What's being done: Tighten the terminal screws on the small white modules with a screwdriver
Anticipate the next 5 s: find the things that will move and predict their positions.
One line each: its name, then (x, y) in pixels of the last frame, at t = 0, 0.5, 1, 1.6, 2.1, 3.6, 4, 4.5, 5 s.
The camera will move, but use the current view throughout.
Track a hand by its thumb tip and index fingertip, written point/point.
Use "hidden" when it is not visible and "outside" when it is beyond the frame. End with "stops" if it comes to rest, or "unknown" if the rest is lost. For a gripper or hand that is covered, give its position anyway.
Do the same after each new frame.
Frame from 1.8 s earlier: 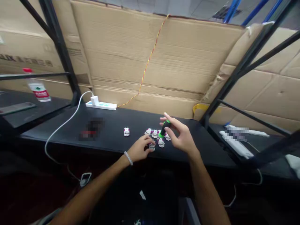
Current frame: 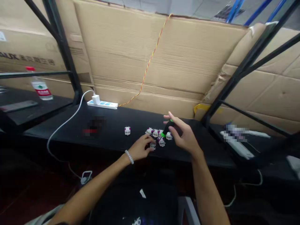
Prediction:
green and black screwdriver: (165, 130) (165, 130) (167, 131) (194, 137) (201, 198) (212, 193) (206, 188) (209, 160) (181, 151)
small white and pink module: (153, 144) (153, 144) (152, 146) hidden hidden hidden hidden hidden (140, 129)
small white and pink module: (149, 131) (149, 131) (149, 131) (149, 131) (147, 136) (149, 141) stops
left hand: (152, 149)/(156, 146) (153, 149)/(156, 146) (151, 150)/(153, 147) (138, 132)/(144, 126) (144, 138)/(147, 136) (147, 132)/(149, 133) (147, 132)/(148, 132) (153, 127)/(154, 129) (161, 139)/(165, 141)
right hand: (169, 127)/(166, 112) (167, 130)/(165, 118) (168, 131)/(169, 122) (198, 137)/(203, 128) (189, 217)/(179, 199) (209, 198)/(202, 181) (204, 189)/(198, 175) (206, 154)/(197, 148) (168, 144)/(166, 143)

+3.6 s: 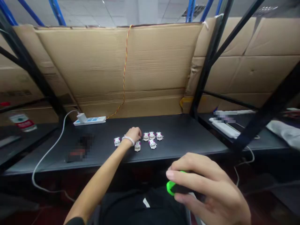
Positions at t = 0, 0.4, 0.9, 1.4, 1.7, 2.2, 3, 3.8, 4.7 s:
green and black screwdriver: (177, 187) (173, 184) (181, 154) (161, 150) (159, 150) (159, 152) (156, 149) (146, 146) (144, 148)
left hand: (138, 138)/(140, 138) (138, 138)/(140, 138) (140, 132)/(142, 134) (142, 144)/(146, 145) (141, 144)/(142, 147) (137, 149)/(136, 159) (141, 144)/(141, 144) (137, 144)/(138, 146) (136, 147)/(137, 150)
right hand: (177, 194)/(168, 178) (174, 185)/(165, 173) (178, 149)/(170, 145) (148, 147)/(146, 146) (147, 147)/(144, 147) (145, 149)/(143, 150) (144, 145)/(141, 145) (141, 146)/(138, 146) (140, 149)/(138, 150)

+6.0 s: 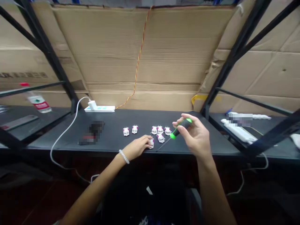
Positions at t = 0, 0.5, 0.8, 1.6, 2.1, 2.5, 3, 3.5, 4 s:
green and black screwdriver: (177, 131) (166, 130) (164, 130) (153, 129) (162, 127) (173, 129) (185, 135) (162, 144) hidden
left hand: (149, 145)/(150, 147) (149, 145)/(150, 147) (148, 146)/(150, 147) (149, 147)/(151, 147) (149, 146)/(153, 146) (152, 145)/(153, 147) (150, 140)/(151, 144) stops
right hand: (178, 127)/(182, 117) (165, 128)/(170, 117) (162, 129)/(167, 117) (151, 122)/(151, 117) (163, 119)/(163, 113) (176, 122)/(176, 116) (189, 122)/(181, 122) (153, 143)/(150, 141) (154, 142)/(153, 143)

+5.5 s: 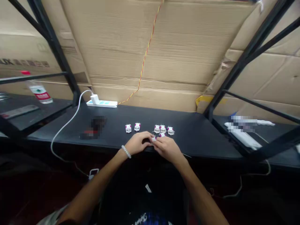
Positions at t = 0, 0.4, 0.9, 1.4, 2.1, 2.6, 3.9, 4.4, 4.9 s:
green and black screwdriver: hidden hidden hidden (169, 142) (172, 127) (171, 128) (159, 124) stops
right hand: (154, 143)/(153, 144) (154, 144)/(153, 145) (155, 146)/(154, 147) (171, 149)/(161, 139) (177, 124)/(177, 118) (175, 125)/(175, 118) (159, 121)/(156, 108) (156, 124)/(156, 112) (159, 124)/(159, 108)

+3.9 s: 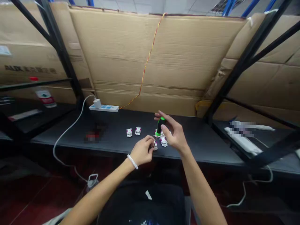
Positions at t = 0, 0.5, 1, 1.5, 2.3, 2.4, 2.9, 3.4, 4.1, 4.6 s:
right hand: (159, 126)/(157, 113) (156, 128)/(156, 117) (159, 128)/(159, 113) (159, 127)/(158, 116) (159, 128)/(156, 119) (159, 128)/(157, 117) (161, 131)/(157, 116) (160, 130)/(157, 116) (156, 129)/(153, 116) (155, 130)/(150, 118)

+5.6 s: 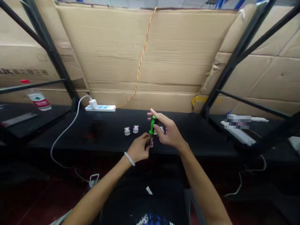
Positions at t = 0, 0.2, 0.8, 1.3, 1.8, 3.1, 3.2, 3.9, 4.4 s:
green and black screwdriver: (153, 127) (153, 129) (154, 127) (153, 129) (154, 128) (156, 129) (155, 127) (171, 125) (189, 130)
left hand: (148, 147)/(151, 147) (149, 146)/(152, 146) (149, 146)/(151, 147) (149, 146)/(151, 146) (149, 146)/(151, 146) (149, 146)/(152, 146) (149, 146)/(152, 146) (148, 146)/(152, 145) (97, 128)/(97, 119)
right hand: (153, 126)/(148, 111) (150, 127)/(147, 113) (155, 126)/(150, 112) (153, 129)/(149, 116) (151, 128)/(149, 115) (149, 126)/(151, 120) (151, 126)/(150, 116) (171, 121)/(172, 111) (192, 125)/(195, 116)

